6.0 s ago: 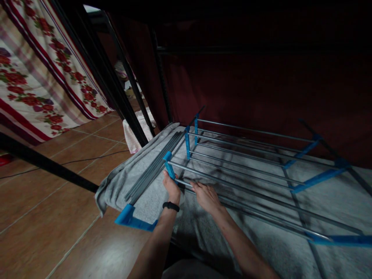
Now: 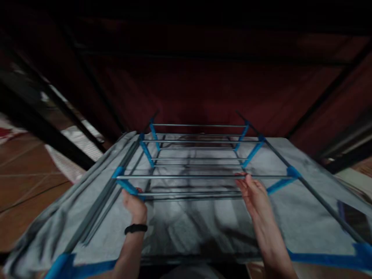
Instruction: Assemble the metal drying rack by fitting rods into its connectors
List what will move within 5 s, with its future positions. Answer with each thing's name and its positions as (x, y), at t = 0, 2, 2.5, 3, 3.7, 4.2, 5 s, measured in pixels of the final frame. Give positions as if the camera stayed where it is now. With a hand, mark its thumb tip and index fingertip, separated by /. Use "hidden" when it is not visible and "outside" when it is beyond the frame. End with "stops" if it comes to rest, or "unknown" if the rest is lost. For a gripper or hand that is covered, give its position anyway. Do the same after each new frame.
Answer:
left hand: (121, 192)/(135, 191) (123, 184)/(123, 179) (122, 185)/(124, 179) stops

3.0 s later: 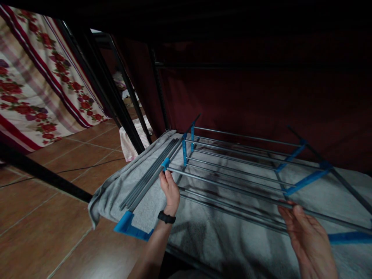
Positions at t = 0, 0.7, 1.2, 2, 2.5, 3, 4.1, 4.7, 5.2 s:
right hand: (293, 208)/(293, 212) (292, 208)/(292, 211) (292, 206)/(290, 209) (292, 207)/(288, 208) (290, 205)/(287, 210) (291, 206)/(288, 210) (230, 192)/(230, 187) (222, 186)/(221, 185) (222, 184)/(221, 187)

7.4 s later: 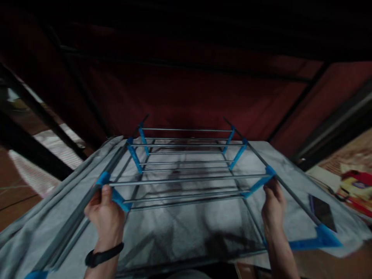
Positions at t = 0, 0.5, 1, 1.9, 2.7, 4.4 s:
right hand: (266, 186)/(269, 177) (267, 185)/(270, 176) (255, 191)/(256, 188) (171, 184)/(171, 183) (171, 184)/(172, 182) (250, 195)/(253, 192)

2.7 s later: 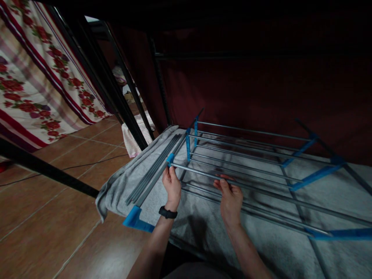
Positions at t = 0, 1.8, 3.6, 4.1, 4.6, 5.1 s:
metal drying rack with blue connectors: (237, 178) (234, 175) (268, 172) (261, 172) (263, 172) (267, 173)
long silver metal rod: (245, 187) (234, 183) hidden (257, 187) stops
right hand: (222, 180)/(221, 178) (330, 237)/(334, 234) (322, 215)/(310, 210) outside (370, 228)/outside (367, 228)/(371, 217)

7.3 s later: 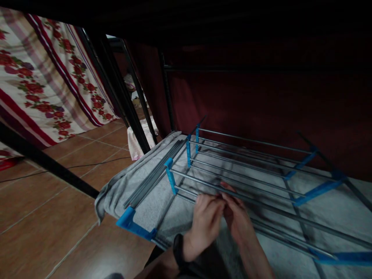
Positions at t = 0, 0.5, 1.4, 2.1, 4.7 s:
left hand: (218, 206)/(224, 205) (176, 173)/(172, 166) (171, 172)/(174, 170) (172, 173)/(173, 168) unknown

